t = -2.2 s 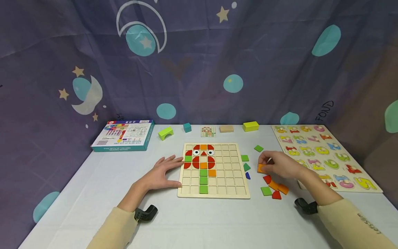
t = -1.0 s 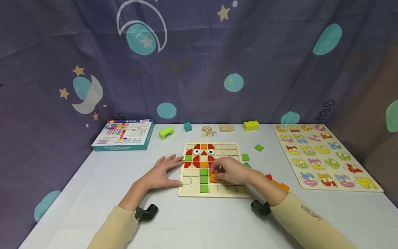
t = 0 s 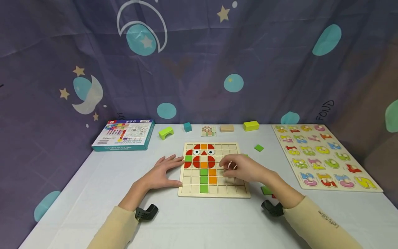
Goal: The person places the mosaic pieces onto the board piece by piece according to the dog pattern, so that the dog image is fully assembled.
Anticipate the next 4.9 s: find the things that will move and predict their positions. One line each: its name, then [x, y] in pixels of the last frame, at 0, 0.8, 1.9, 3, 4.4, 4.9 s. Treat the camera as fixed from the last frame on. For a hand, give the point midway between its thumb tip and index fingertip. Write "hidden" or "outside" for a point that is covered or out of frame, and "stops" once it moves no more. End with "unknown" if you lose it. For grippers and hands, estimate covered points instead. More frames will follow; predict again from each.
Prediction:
orange square tile: [275, 184] [275, 184] [274, 181] [230, 171] [220, 172] [220, 172]
right hand: [228, 173] [270, 179] [276, 182] [233, 169] [235, 168] [261, 173]

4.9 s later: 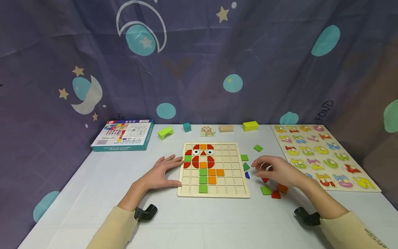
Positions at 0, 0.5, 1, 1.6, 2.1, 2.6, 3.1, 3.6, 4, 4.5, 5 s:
orange square tile: [283, 189] [282, 187] [283, 185] [266, 179] [236, 177] [222, 179] stops
right hand: [260, 173] [282, 186] [286, 190] [270, 180] [240, 176] [225, 178] [225, 181] [241, 163] [249, 157] stops

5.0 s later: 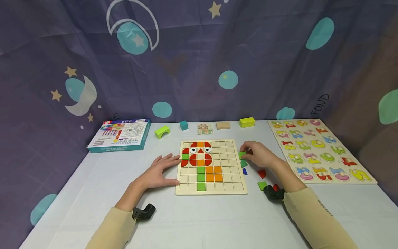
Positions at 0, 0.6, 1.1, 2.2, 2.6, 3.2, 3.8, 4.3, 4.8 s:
teal quarter-circle tile: [244, 164] [244, 163] [246, 163] [227, 168] stops
green square tile: [243, 156] [242, 156] [242, 156] hidden hidden hidden [242, 155] [243, 157] [233, 167]
right hand: [248, 156] [248, 164] [251, 165] [231, 167] [230, 169] [239, 157] [247, 156] [249, 155] [238, 166]

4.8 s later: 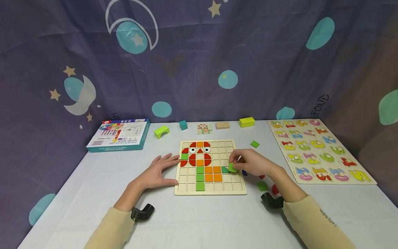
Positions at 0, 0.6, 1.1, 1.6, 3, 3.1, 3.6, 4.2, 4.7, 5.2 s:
green square tile: [233, 167] [227, 177] stops
green square tile: [262, 186] [262, 186] [262, 186] [262, 186] [244, 184] [238, 184] [229, 185] stops
right hand: [237, 167] [231, 176] [233, 175] [248, 175] [249, 183] [244, 183] [233, 185] [234, 184] [250, 159] [266, 168]

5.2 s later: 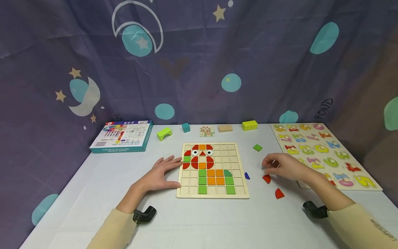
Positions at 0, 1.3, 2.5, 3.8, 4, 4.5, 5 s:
red quarter-circle tile: [267, 178] [261, 175] [223, 153] [217, 153] stops
right hand: [269, 172] [265, 175] [228, 152] [222, 151] [226, 149] [246, 142] [261, 145]

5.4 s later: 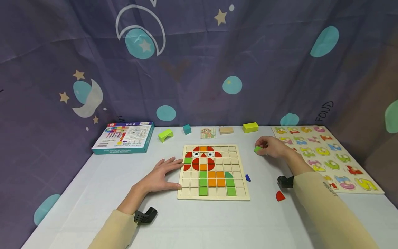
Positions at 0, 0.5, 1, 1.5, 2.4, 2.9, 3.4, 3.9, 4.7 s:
green square tile: [257, 149] [243, 150] [225, 156] [219, 160] stops
right hand: [262, 150] [248, 149] [230, 154] [223, 158] [230, 155] [249, 159] [270, 175] [284, 194] [279, 196]

